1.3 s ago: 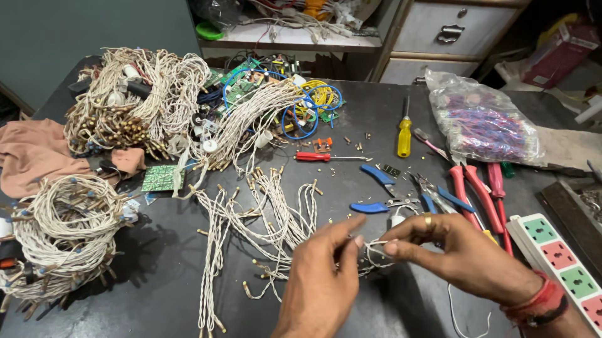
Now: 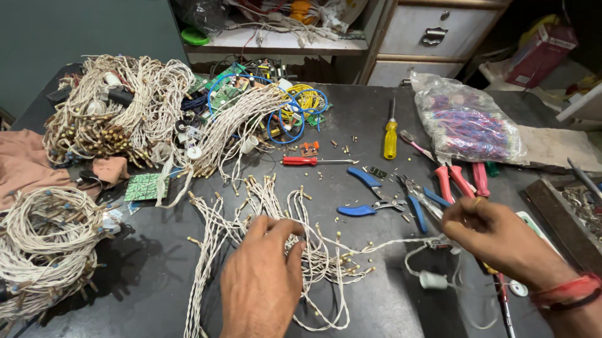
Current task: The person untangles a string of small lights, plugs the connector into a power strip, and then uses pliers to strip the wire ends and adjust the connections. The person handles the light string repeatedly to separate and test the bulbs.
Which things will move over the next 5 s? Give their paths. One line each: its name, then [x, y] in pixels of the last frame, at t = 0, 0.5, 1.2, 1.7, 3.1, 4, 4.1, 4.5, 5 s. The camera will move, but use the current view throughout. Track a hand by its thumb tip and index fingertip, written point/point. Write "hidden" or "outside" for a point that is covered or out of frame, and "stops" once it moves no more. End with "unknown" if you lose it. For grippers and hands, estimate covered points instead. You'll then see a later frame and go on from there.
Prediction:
white twisted string of small lights: [296, 242] [295, 244] [301, 247] [278, 229] [269, 233] [278, 234] [279, 235] [280, 243] [285, 252]
left hand: [304, 248]/[299, 229] [321, 241]/[318, 230] [277, 259]/[265, 207] [215, 210]/[207, 202] [206, 186]/[213, 205] [274, 241]/[230, 215] [274, 249]/[244, 232] [259, 263]/[237, 276] [264, 292]/[223, 303]
right hand: [447, 221]/[449, 218] [340, 254]/[340, 205] [374, 218]/[374, 214] [374, 227]/[375, 223] [365, 259]/[363, 233] [338, 272]/[317, 239] [341, 271]/[318, 234] [337, 269]/[318, 229] [346, 248]/[335, 229]

